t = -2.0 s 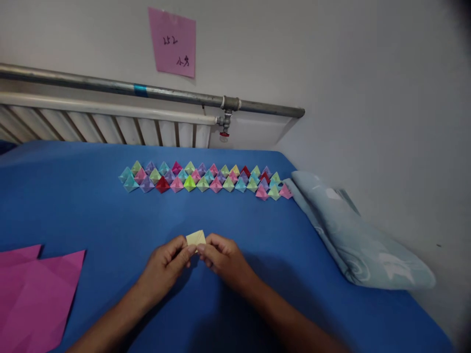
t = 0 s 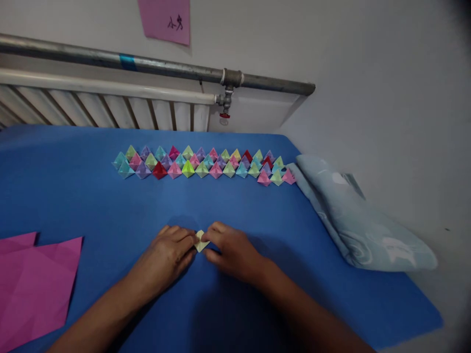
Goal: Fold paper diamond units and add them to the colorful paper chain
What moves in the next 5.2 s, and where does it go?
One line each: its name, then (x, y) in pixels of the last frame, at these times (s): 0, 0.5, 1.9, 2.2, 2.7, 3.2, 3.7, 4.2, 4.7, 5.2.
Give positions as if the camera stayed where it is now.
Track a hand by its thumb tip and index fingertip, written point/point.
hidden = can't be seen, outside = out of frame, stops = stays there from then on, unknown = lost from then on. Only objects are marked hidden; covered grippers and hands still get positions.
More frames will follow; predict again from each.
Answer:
pale yellow origami paper: (200, 241) (200, 240) (200, 241) (200, 240) (199, 240) (195, 239) (195, 242) (198, 245) (193, 256) (201, 240)
left hand: (193, 248)/(199, 245) (196, 244)/(198, 244) (192, 235)/(189, 240) (193, 236)/(189, 237) (192, 236)/(191, 237) (195, 240)/(193, 236) (196, 238)/(193, 246) (197, 238)/(191, 249) (195, 245)/(197, 250) (188, 228)/(192, 235)
right hand: (207, 249)/(202, 246) (204, 244)/(208, 248) (206, 237)/(211, 240) (209, 236)/(213, 240) (206, 239)/(206, 236) (202, 239)/(203, 245) (199, 245)/(199, 235) (201, 237)/(203, 247) (195, 258)/(184, 237) (203, 235)/(203, 237)

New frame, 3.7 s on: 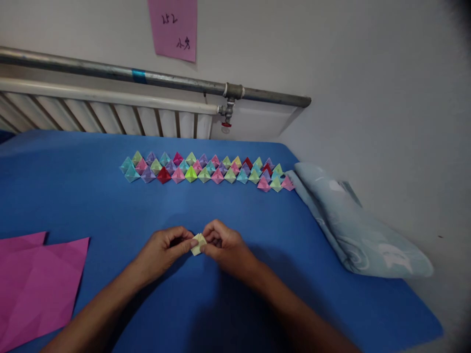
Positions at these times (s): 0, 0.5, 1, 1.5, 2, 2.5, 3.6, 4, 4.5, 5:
pale yellow origami paper: (198, 244) (200, 246) (197, 255) (203, 241) (200, 243) (199, 246) (200, 244) stops
left hand: (199, 240)/(195, 248) (200, 240)/(194, 251) (199, 245)/(200, 251) (192, 229)/(196, 237) (200, 239)/(194, 246) (202, 245)/(193, 249) (195, 244)/(197, 246) (197, 244)/(199, 249) (195, 252)/(204, 249) (196, 248)/(200, 251)
right hand: (201, 247)/(202, 238) (203, 239)/(206, 249) (199, 257)/(188, 237) (206, 236)/(205, 239) (203, 240)/(201, 243) (202, 241)/(203, 242) (206, 243)/(199, 241) (205, 242)/(200, 242) (206, 252)/(202, 246) (205, 252)/(204, 251)

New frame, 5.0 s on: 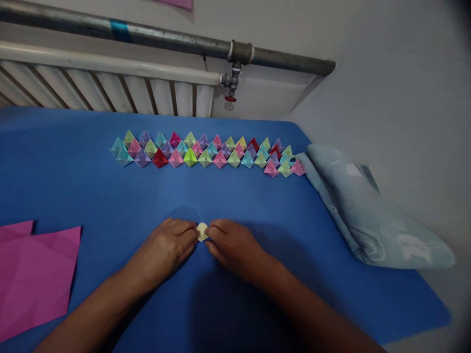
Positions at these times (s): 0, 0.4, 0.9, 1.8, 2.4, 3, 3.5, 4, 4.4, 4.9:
left hand: (197, 238)/(201, 240) (197, 233)/(198, 235) (195, 227)/(192, 236) (194, 226)/(192, 235) (194, 226)/(192, 234) (195, 228)/(192, 227) (194, 227)/(189, 218) (200, 228)/(189, 218) (194, 228)/(189, 220) (189, 223)/(195, 221)
right hand: (207, 241)/(206, 240) (210, 233)/(210, 238) (209, 228)/(211, 234) (212, 231)/(213, 235) (212, 227)/(213, 233) (207, 230)/(214, 232) (210, 229)/(216, 233) (210, 229)/(216, 233) (211, 231)/(207, 225) (213, 228)/(204, 224)

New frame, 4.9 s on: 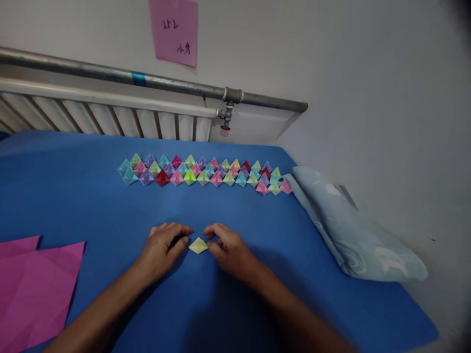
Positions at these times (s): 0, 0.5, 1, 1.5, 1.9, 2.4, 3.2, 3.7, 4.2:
pale yellow origami paper: (198, 246) (199, 248) (198, 246) (196, 247) (196, 242) (195, 252) (198, 262) (194, 253) (190, 239)
left hand: (188, 238)/(193, 236) (195, 249)/(196, 250) (188, 242)/(188, 247) (197, 242)/(191, 239) (193, 242)/(192, 235) (193, 247)/(198, 237) (200, 251)/(199, 254) (194, 244)/(196, 241) (189, 238)/(184, 233)
right hand: (210, 243)/(202, 238) (204, 252)/(197, 249) (208, 247)/(205, 252) (209, 249)/(207, 257) (209, 249)/(206, 256) (202, 248)/(202, 248) (202, 249)/(203, 255) (200, 245)/(200, 250) (192, 254)/(196, 243)

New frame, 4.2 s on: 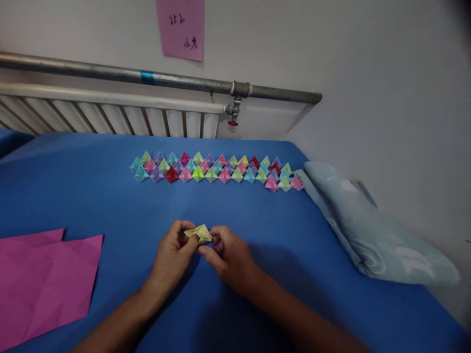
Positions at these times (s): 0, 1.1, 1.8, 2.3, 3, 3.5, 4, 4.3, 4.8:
pale yellow origami paper: (199, 234) (207, 238) (208, 246) (207, 252) (207, 251) (208, 252) (206, 249) (206, 247) (203, 245)
left hand: (199, 233)/(194, 228) (208, 238)/(203, 233) (204, 245)/(208, 241) (205, 240)/(207, 248) (205, 239)/(204, 248) (208, 242)/(202, 250) (209, 242)/(199, 251) (207, 246)/(201, 256) (202, 243)/(197, 254)
right hand: (202, 249)/(205, 238) (215, 240)/(209, 235) (211, 248)/(204, 243) (211, 241)/(206, 245) (212, 238)/(207, 245) (209, 239)/(206, 243) (208, 239)/(207, 245) (209, 237)/(208, 242) (216, 242)/(212, 242)

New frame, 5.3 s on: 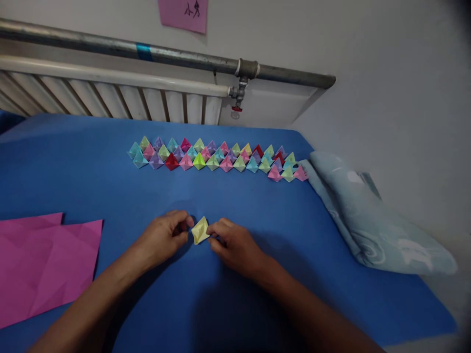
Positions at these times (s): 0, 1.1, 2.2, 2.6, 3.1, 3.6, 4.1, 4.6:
pale yellow origami paper: (200, 230) (200, 233) (200, 233) (199, 233) (207, 231) (210, 234) stops
left hand: (186, 234)/(192, 229) (190, 243)/(195, 242) (186, 234)/(191, 235) (184, 219)/(187, 219) (189, 219)/(187, 221) (194, 225)/(194, 228) (198, 231)/(208, 234) (198, 230)/(208, 234)
right hand: (213, 240)/(204, 238) (210, 245)/(202, 243) (219, 238)/(208, 236) (199, 248)/(198, 249) (220, 238)/(219, 244) (222, 227)/(217, 226) (209, 235)/(208, 233) (211, 232)/(208, 237)

